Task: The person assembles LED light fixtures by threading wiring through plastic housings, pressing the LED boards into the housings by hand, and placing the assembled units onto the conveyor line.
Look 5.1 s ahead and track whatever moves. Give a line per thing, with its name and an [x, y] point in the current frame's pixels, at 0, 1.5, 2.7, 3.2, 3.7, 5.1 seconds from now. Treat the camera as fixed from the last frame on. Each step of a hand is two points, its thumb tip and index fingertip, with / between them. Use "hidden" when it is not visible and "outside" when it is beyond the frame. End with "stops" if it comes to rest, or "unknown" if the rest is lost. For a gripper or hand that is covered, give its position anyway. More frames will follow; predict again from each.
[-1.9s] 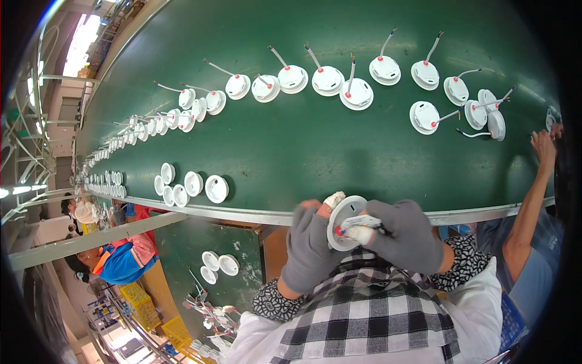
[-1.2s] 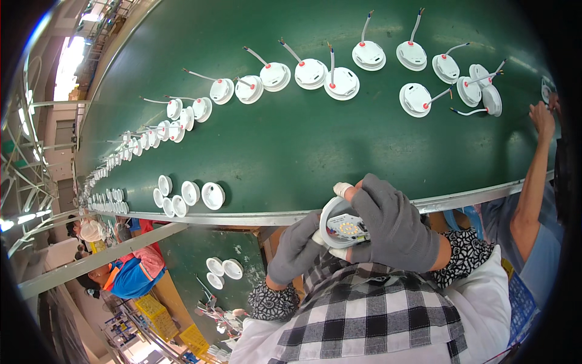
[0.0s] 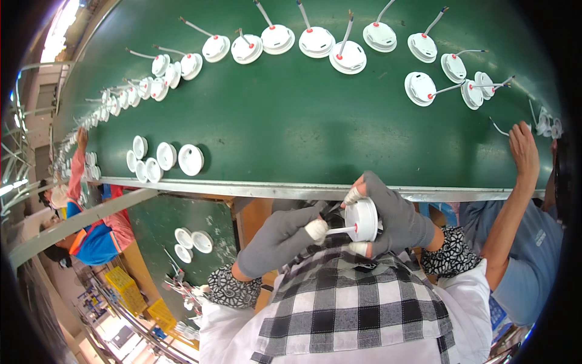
white round plastic housing: [363, 219] [334, 239] [315, 243] [305, 227] [312, 226] [306, 212]
LED board with cable: hidden [332, 239] [315, 243] [306, 226] [311, 224] [304, 211]
left hand: [320, 231]/[319, 236] [346, 276]/[338, 205] [329, 265]/[321, 211] [300, 223]/[308, 200] [325, 262]/[314, 199] [332, 239]/[301, 190]
right hand: [354, 244]/[350, 201] [361, 255]/[347, 250] [340, 251]/[321, 240] [320, 229]/[311, 205] [312, 222]/[306, 211] [312, 207]/[305, 195]

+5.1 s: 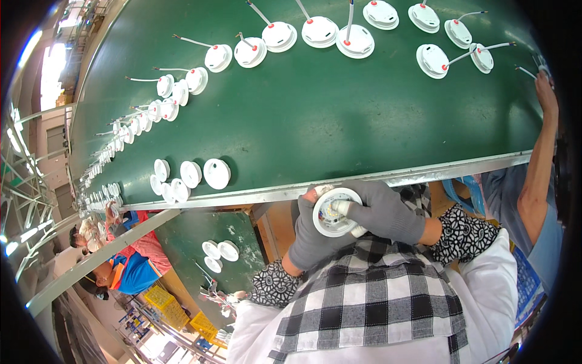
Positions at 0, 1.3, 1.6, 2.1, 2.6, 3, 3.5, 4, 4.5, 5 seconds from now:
white round plastic housing: [337, 212] [406, 95] stops
LED board with cable: hidden hidden hidden hidden hidden hidden hidden [111, 155] [319, 187] [340, 190]
bunch of wired LED boards: hidden [217, 300] [212, 310] [182, 340] [77, 311] [106, 182] [140, 175] [134, 182] [127, 191] [127, 191]
left hand: [367, 234]/[329, 190] [228, 291]/[215, 294] [211, 308]/[209, 308] [179, 337]/[177, 336] [70, 310]/[63, 299] [101, 169]/[95, 163] [137, 159]/[133, 157] [113, 162]/[115, 161] [235, 205]/[237, 183] [320, 216]/[322, 210]
right hand: [343, 207]/[334, 195] [359, 136]/[351, 127] [339, 160]/[333, 154] [319, 174]/[316, 171] [325, 199]/[320, 192] [338, 194]/[334, 177] [326, 155]/[322, 148] [286, 152]/[277, 131] [312, 182]/[315, 183] [341, 191]/[353, 199]

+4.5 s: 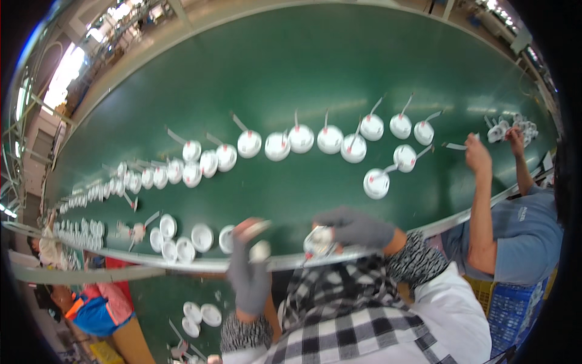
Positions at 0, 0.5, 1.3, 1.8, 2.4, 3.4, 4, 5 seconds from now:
white round plastic housing: [228, 239] [228, 239] [228, 239] [236, 237] [319, 245] [274, 265] [285, 270] [298, 285]
LED board with cable: [320, 240] [332, 246] [353, 222] [390, 179] [337, 218] [340, 272] [284, 272] [300, 288]
left hand: [257, 251]/[261, 236] [318, 265]/[317, 264] [296, 269]/[290, 257] [227, 242]/[230, 223] [304, 252]/[302, 237] [286, 271]/[249, 250] [303, 287]/[267, 254] [277, 297]/[281, 283]
right hand: [317, 235]/[316, 240] [334, 245]/[341, 252] [349, 220]/[345, 230] [393, 178]/[384, 179] [330, 222]/[326, 215] [327, 284]/[328, 272] [286, 289]/[283, 248] [296, 309]/[294, 257]

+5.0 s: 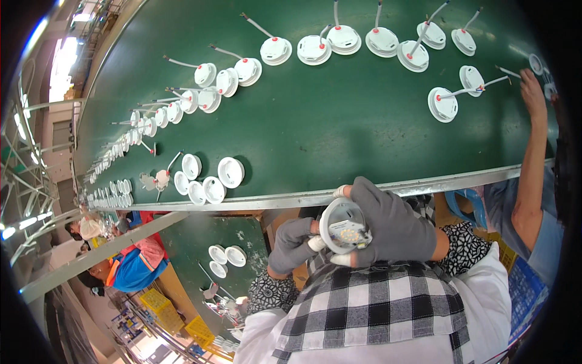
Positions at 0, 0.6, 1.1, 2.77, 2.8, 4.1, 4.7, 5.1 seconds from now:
white round plastic housing: [345, 226] [372, 247] [375, 256] [347, 252] [348, 251] [342, 240] [339, 246] [339, 247]
LED board with cable: [348, 233] hidden hidden [346, 253] [347, 252] [342, 239] [339, 244] [338, 246]
left hand: [321, 242]/[325, 225] [331, 258]/[335, 262] [335, 250]/[337, 271] [360, 284]/[352, 222] [360, 282]/[352, 221] [343, 259]/[338, 215] [354, 275]/[341, 220] [357, 272]/[338, 222]
right hand: [343, 260]/[342, 194] [376, 269]/[363, 228] [380, 281]/[367, 241] [378, 265]/[362, 260] [378, 265]/[362, 258] [350, 239]/[348, 229] [338, 242]/[335, 238] [333, 249]/[334, 238]

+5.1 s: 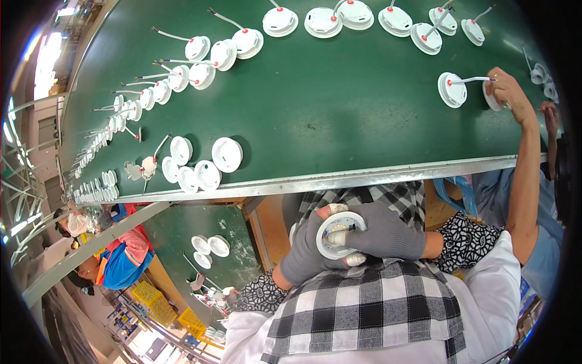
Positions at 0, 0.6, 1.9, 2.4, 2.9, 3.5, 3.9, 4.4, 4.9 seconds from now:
white round plastic housing: [341, 236] [341, 238] [385, 82] stops
white round plastic housing: [226, 155] [226, 155] [226, 155] [226, 155] [226, 155] [226, 155] [226, 155] [243, 146] [332, 188]
LED board with cable: [148, 167] [148, 167] [152, 154] [204, 225] [315, 287] [298, 210] [289, 198] [324, 128] [282, 155]
left hand: [360, 262]/[339, 209] [360, 264]/[340, 211] [164, 148]/[161, 141] [267, 166]/[270, 155] [269, 215]/[286, 222] [313, 218]/[322, 203] [308, 214]/[320, 220] [235, 145]/[234, 128] [328, 221]/[318, 156]
right hand: [336, 238]/[334, 225] [339, 232]/[328, 222] [407, 98]/[408, 73] [278, 177]/[290, 178] [351, 226]/[363, 238] [337, 197]/[338, 203] [327, 188]/[327, 194] [359, 117]/[352, 135] [348, 154]/[342, 126]

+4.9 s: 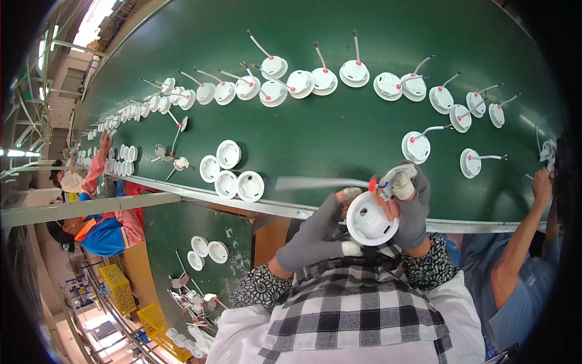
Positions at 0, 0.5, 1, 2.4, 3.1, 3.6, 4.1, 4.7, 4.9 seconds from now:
white round plastic housing: [372, 218] [361, 240] [297, 206] [319, 229] [318, 244] [325, 237] [345, 264] [347, 250] [334, 247]
LED board with cable: [398, 180] [376, 203] [410, 228] [323, 232] [321, 249] [338, 240] hidden hidden hidden
left hand: [362, 244]/[360, 193] [355, 267]/[354, 218] [319, 217]/[281, 184] [330, 244]/[309, 201] [294, 246]/[306, 236] [305, 251]/[315, 241] [304, 256]/[308, 277] [304, 234]/[306, 232] [336, 270]/[331, 226]
right hand: [389, 196]/[388, 174] [365, 215]/[363, 201] [402, 231]/[401, 226] [317, 260]/[319, 197] [315, 272]/[329, 211] [338, 270]/[344, 204] [341, 287]/[334, 249] [331, 263]/[340, 233] [320, 255]/[333, 226]

